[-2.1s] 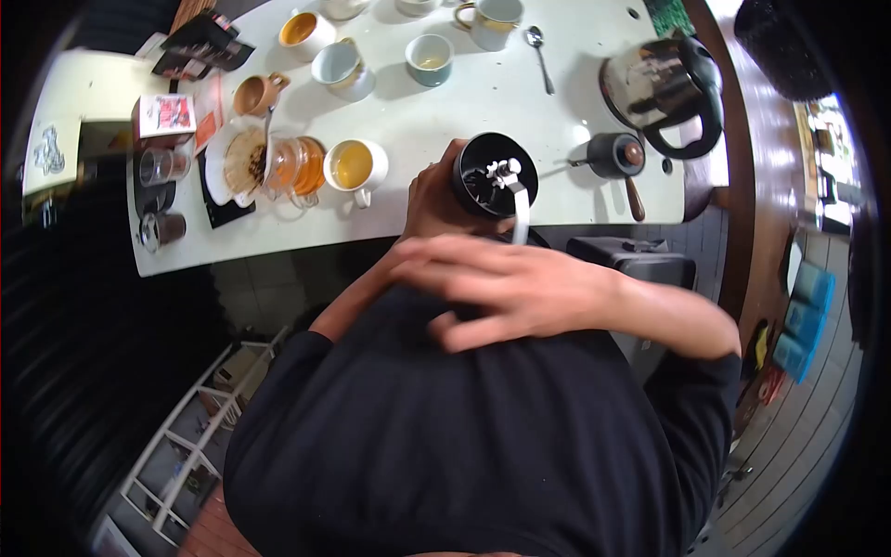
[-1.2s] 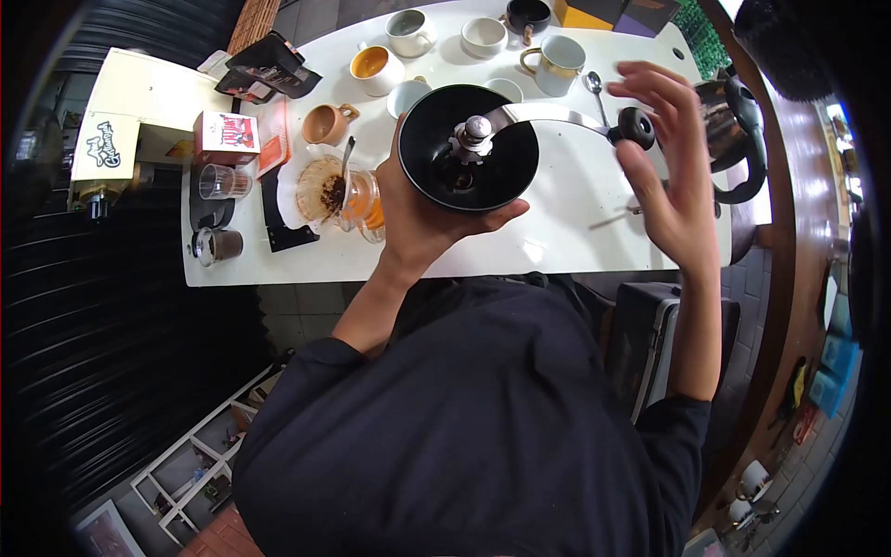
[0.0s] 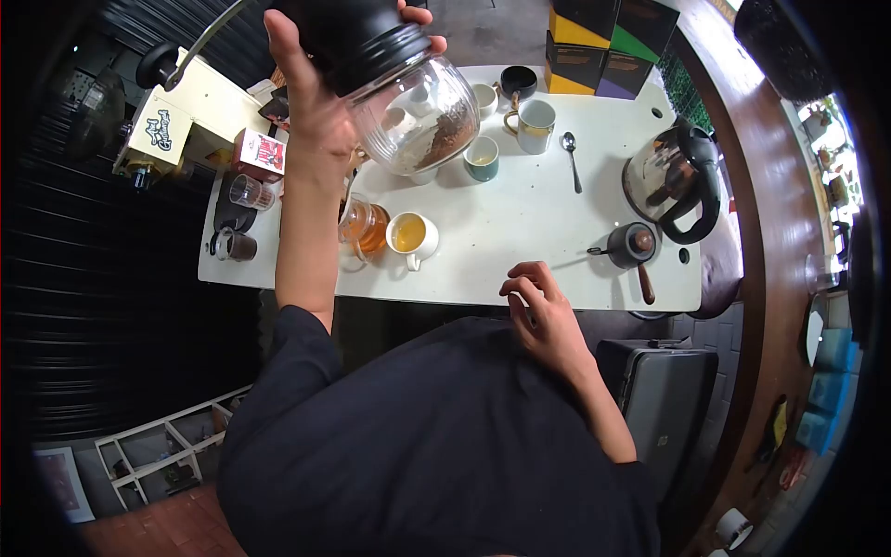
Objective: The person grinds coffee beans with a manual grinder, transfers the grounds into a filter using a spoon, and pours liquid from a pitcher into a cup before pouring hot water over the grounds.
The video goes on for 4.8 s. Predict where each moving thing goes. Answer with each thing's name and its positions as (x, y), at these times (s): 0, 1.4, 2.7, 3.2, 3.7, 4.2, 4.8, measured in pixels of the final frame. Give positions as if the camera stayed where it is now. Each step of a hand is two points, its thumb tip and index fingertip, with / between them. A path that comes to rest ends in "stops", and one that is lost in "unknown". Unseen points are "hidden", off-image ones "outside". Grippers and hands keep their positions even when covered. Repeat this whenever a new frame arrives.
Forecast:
black manual coffee grinder with crank: (351, 35) (467, 292) (442, 300) (459, 286) (466, 234) (478, 239) (474, 250)
clear glass grinder jar: (416, 118) (438, 346) hidden hidden (504, 292) (528, 299) (508, 320)
left hand: (235, 41)/(398, 7) (466, 343)/(478, 276) (437, 347)/(431, 293) (472, 348)/(473, 292) (490, 297)/(486, 226) (498, 320)/(519, 235) (494, 312)/(517, 254)
right hand: (512, 302)/(507, 294) (451, 335)/(480, 260) (401, 342)/(415, 306) (447, 340)/(471, 256) (486, 322)/(500, 224) (513, 329)/(524, 210) (499, 354)/(515, 242)

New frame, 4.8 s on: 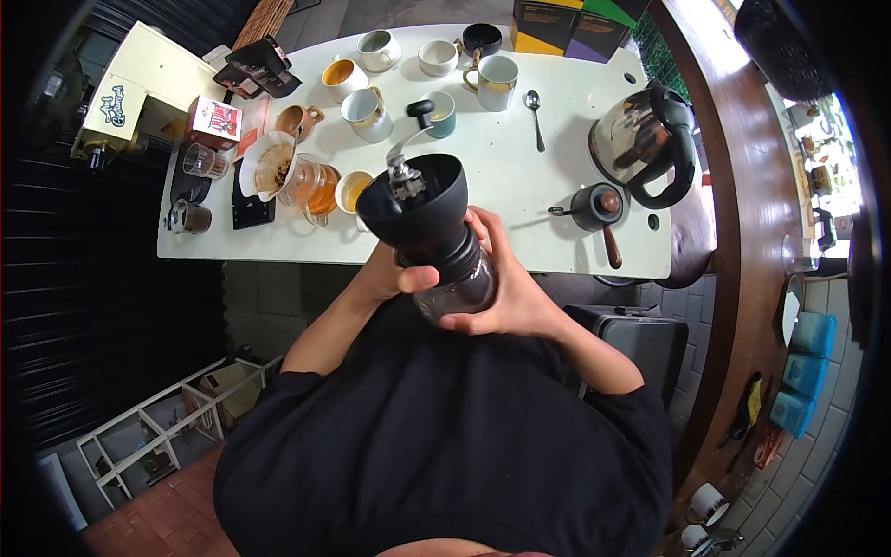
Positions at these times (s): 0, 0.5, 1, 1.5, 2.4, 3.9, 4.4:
black manual coffee grinder with crank: (416, 210) (422, 159) (445, 102) (428, 106) (390, 170) (128, 266) (102, 239)
clear glass grinder jar: (455, 287) (505, 200) (514, 153) (514, 142) (452, 236) (147, 292) (137, 237)
left hand: (436, 279)/(466, 215) (490, 229)/(478, 133) (508, 155)/(495, 91) (500, 147)/(472, 83) (430, 230)/(426, 166) (130, 298)/(132, 258) (113, 256)/(111, 217)
right hand: (447, 325)/(464, 202) (532, 152)/(472, 153) (537, 120)/(495, 111) (553, 133)/(521, 106) (486, 188)/(424, 157) (141, 306)/(148, 248) (135, 267)/(133, 217)

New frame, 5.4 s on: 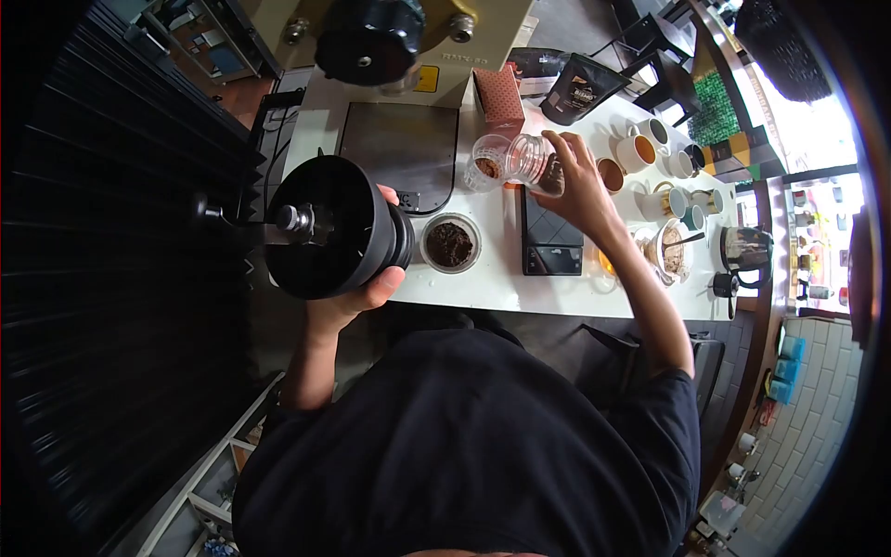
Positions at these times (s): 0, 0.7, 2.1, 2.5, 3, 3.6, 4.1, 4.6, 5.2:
black manual coffee grinder with crank: (331, 227) (316, 243) (282, 255) (318, 265) (611, 357) (715, 394) (729, 392) (742, 395) (778, 349)
clear glass grinder jar: (536, 164) (514, 153) (525, 153) (563, 242) (625, 366) (687, 401) (698, 411) (704, 419) (746, 375)
left hand: (408, 275)/(384, 199) (369, 293)/(354, 218) (332, 303)/(321, 233) (376, 324)/(368, 242) (621, 406)/(632, 331) (703, 427)/(720, 376) (713, 423)/(730, 382) (726, 430)/(734, 390) (768, 383)/(775, 350)
right hand: (539, 190)/(547, 131) (541, 159)/(504, 125) (527, 182)/(537, 120) (520, 261)/(595, 217) (585, 377)/(663, 349) (664, 407)/(709, 383) (682, 418)/(717, 393) (702, 431)/(717, 396) (755, 395)/(745, 348)

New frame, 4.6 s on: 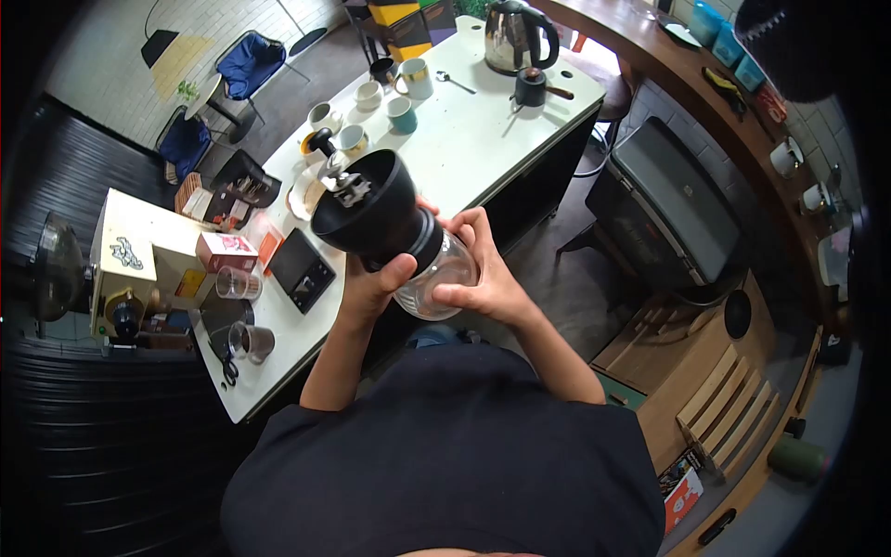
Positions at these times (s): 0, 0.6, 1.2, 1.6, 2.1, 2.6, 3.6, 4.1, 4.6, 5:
black manual coffee grinder with crank: (372, 209) (380, 40) outside outside outside outside outside outside outside outside
clear glass grinder jar: (436, 277) (466, 126) (451, 51) (475, 15) (496, 8) outside outside outside outside outside
left hand: (416, 267)/(418, 200) (438, 113)/(436, 73) (428, 34)/(411, 27) (449, 14)/(429, 17) outside outside outside outside outside outside
right hand: (430, 299)/(448, 226) (494, 139)/(459, 125) (451, 77)/(451, 61) (481, 54)/(481, 16) (492, 39)/(495, 10) (482, 29)/outside (490, 16)/outside (500, 12)/outside (486, 12)/(489, 5) (462, 41)/outside

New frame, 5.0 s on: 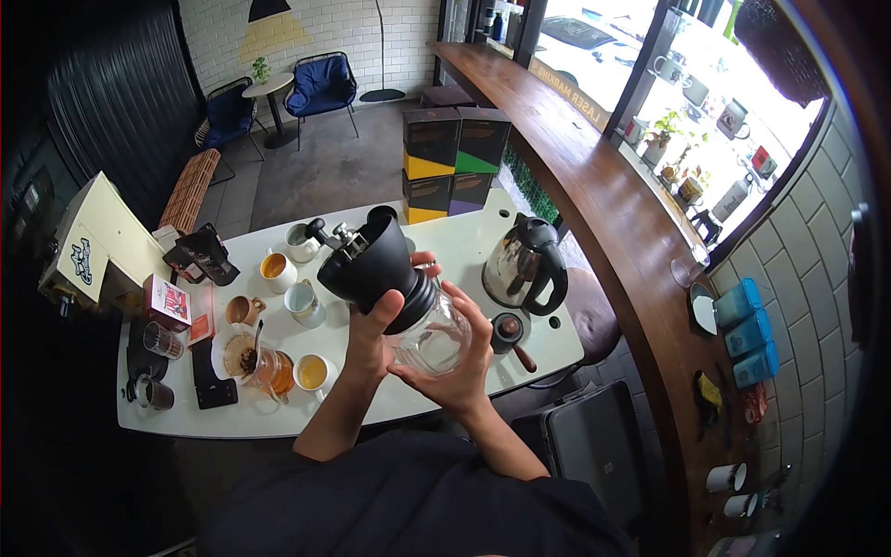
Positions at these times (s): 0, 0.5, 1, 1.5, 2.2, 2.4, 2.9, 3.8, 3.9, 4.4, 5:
black manual coffee grinder with crank: (373, 267) (373, 271) (398, 289) (445, 293) (458, 224) stops
clear glass grinder jar: (432, 333) (429, 329) (435, 343) (423, 323) (446, 252) stops
left hand: (398, 294)/(412, 255) (405, 304)/(408, 262) (428, 320)/(425, 286) (421, 345)/(380, 293) (369, 389)/(372, 379) (360, 394)/(364, 384) (364, 407)/(369, 394) (368, 403)/(373, 398) (369, 403)/(374, 403) (405, 403)/(411, 415) (330, 431)/(321, 426)
right hand: (396, 359)/(462, 299) (401, 353)/(436, 285) (420, 362)/(447, 300) (409, 332)/(429, 301) (432, 247)/(465, 224) (434, 245)/(467, 226) (437, 247)/(467, 229) (449, 265)/(474, 251) (444, 286)/(452, 271) (426, 422)/(416, 410) (411, 413)/(404, 413)

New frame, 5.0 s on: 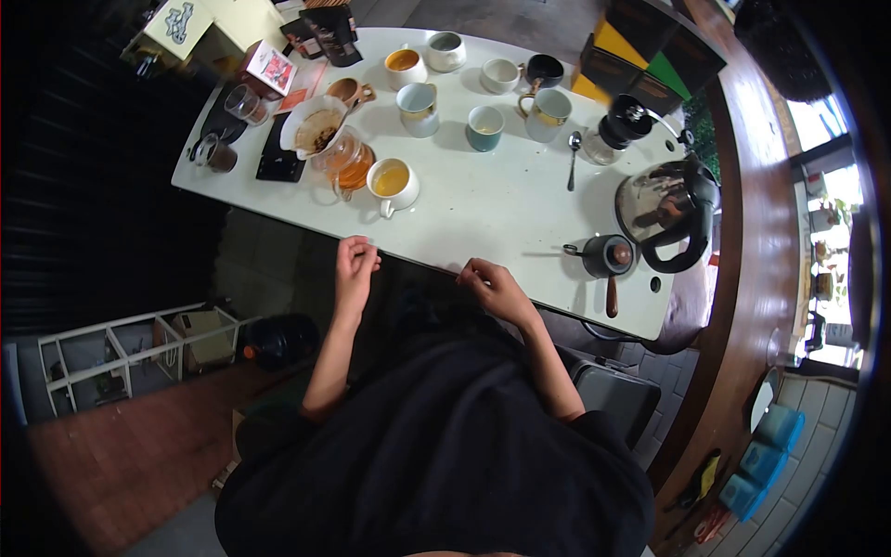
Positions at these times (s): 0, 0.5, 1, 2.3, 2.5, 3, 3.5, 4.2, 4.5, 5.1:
pour-over dripper with paper filter and spoon: (315, 128) (315, 128) (315, 128) (315, 128) (315, 128) (320, 131) (322, 120) (374, 95) (382, 102) (449, 130)
glass pitcher of amber liquid: (348, 164) (348, 164) (327, 170) (345, 183) (345, 182) (346, 182) (343, 174) (345, 157) (332, 144) (327, 126)
left hand: (375, 249)/(368, 240) (324, 196)/(309, 184) (334, 174)/(323, 133) (349, 184)/(356, 151) (348, 183)/(354, 149) (351, 187)/(358, 152) (351, 185)/(355, 147) (350, 173)/(348, 135) (336, 161)/(336, 123) (325, 150)/(339, 98)
right hand: (470, 277)/(463, 272) (421, 235)/(418, 224) (355, 125)/(367, 104) (348, 117)/(365, 126) (342, 120)/(357, 126) (320, 170)/(333, 163) (336, 154)/(339, 155) (394, 144)/(399, 132) (402, 153)/(407, 139) (461, 194)/(474, 175)

